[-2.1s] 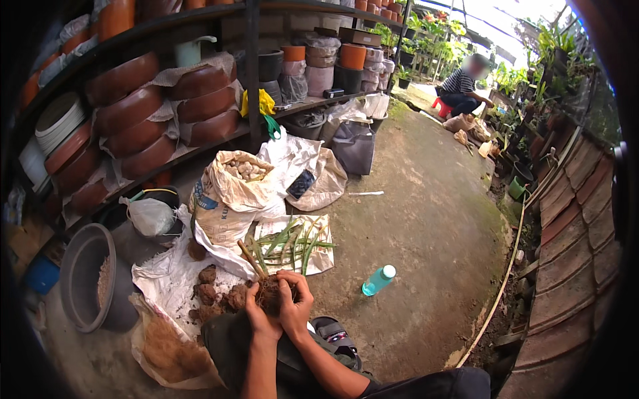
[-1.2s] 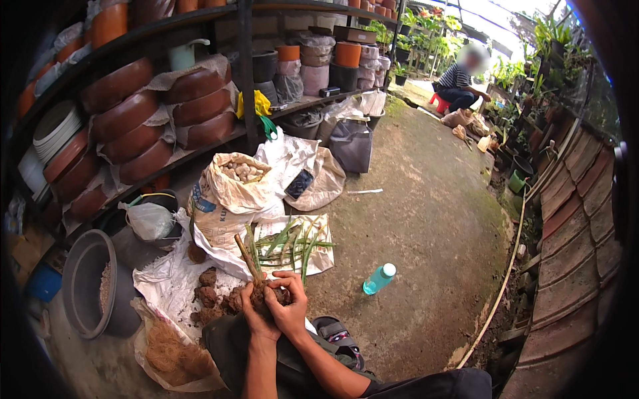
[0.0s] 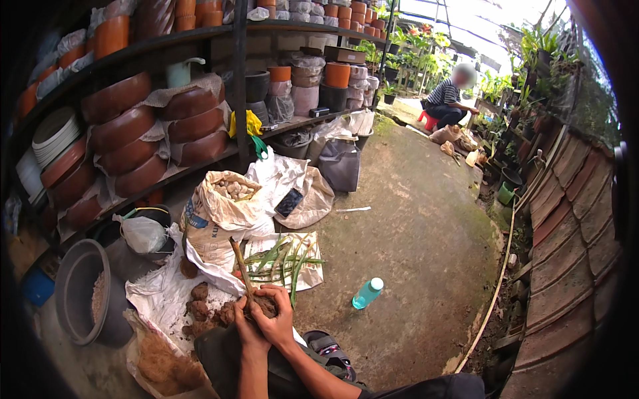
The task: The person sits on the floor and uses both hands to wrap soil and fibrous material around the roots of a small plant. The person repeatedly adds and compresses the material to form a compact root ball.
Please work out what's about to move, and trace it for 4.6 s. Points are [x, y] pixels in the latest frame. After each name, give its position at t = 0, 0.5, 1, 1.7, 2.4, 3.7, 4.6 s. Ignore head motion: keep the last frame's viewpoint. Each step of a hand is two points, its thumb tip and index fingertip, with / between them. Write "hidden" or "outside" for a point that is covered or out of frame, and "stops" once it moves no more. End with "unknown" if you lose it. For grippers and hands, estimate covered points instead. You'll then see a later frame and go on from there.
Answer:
small plant with soil root ball: [261, 305] [261, 304] [262, 305] [263, 308] [263, 308] [303, 300] [265, 308]
left hand: [240, 299]/[257, 293] [236, 296]/[253, 289] [239, 298]/[254, 293] [244, 298]/[258, 293] [241, 298]/[258, 293] [289, 286]/[301, 281] [245, 294]/[263, 288]
right hand: [253, 305]/[259, 293] [253, 302]/[267, 278] [256, 304]/[261, 289] [258, 304]/[261, 293] [256, 304]/[261, 293] [302, 292]/[305, 284] [270, 297]/[267, 293]

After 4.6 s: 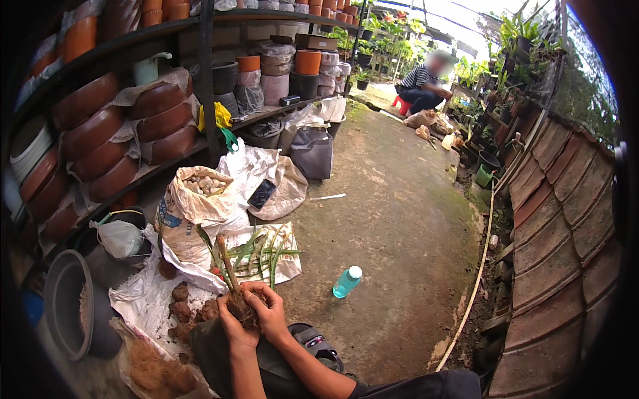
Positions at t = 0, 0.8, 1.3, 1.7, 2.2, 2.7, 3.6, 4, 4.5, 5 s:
right hand: [246, 293]/[243, 290] [247, 292]/[245, 286] [247, 291]/[247, 283] [244, 293]/[250, 280] [270, 285]/[256, 279] [271, 284]/[258, 281] [247, 294]/[246, 284] [259, 291]/[256, 282] [265, 290]/[257, 284] [255, 294]/[247, 290]

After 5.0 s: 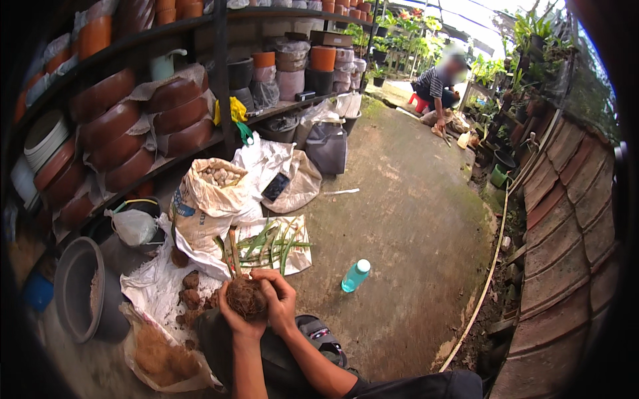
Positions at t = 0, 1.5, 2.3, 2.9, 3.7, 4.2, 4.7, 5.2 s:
small plant with soil root ball: [246, 296] [322, 281] [315, 275] [403, 278] [413, 290] [415, 293] [426, 298] [436, 296]
left hand: [221, 285]/[243, 276] [341, 298]/[323, 264] [308, 265]/[318, 263] [403, 273]/[406, 269] [413, 274]/[418, 273] [415, 280]/[420, 279] [426, 275]/[433, 283] [440, 289]/[439, 283]
right hand: [262, 281]/[255, 277] [354, 272]/[333, 267] [324, 267]/[319, 267] [418, 277]/[419, 267] [428, 286]/[432, 267] [431, 290]/[426, 279] [443, 293]/[436, 290] [459, 290]/[453, 277]

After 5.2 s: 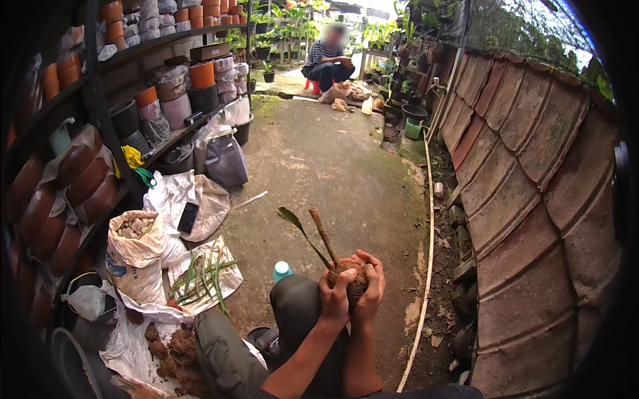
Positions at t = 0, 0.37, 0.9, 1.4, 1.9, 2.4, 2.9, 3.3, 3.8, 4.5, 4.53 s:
small plant with soil root ball: [350, 278] [364, 284] [345, 280] [312, 284] [303, 284] [296, 281] [320, 280] [322, 271] [304, 274] [169, 340] [170, 346]
left hand: [351, 270]/[350, 264] [369, 271]/[365, 264] [336, 263]/[341, 260] [308, 268]/[314, 265] [295, 261]/[302, 273] [283, 264]/[292, 267] [316, 264]/[318, 267] [309, 258]/[322, 261] [299, 263]/[300, 261] [161, 329]/[153, 326] [160, 335]/[154, 332]
right hand: [373, 266]/[363, 254] [383, 272]/[376, 262] [354, 274]/[350, 271] [322, 272]/[329, 257] [306, 280]/[309, 270] [309, 271]/[310, 256] [333, 272]/[322, 266] [321, 266]/[322, 255] [307, 274]/[312, 258] [163, 300]/[151, 304] [168, 304]/[156, 310]

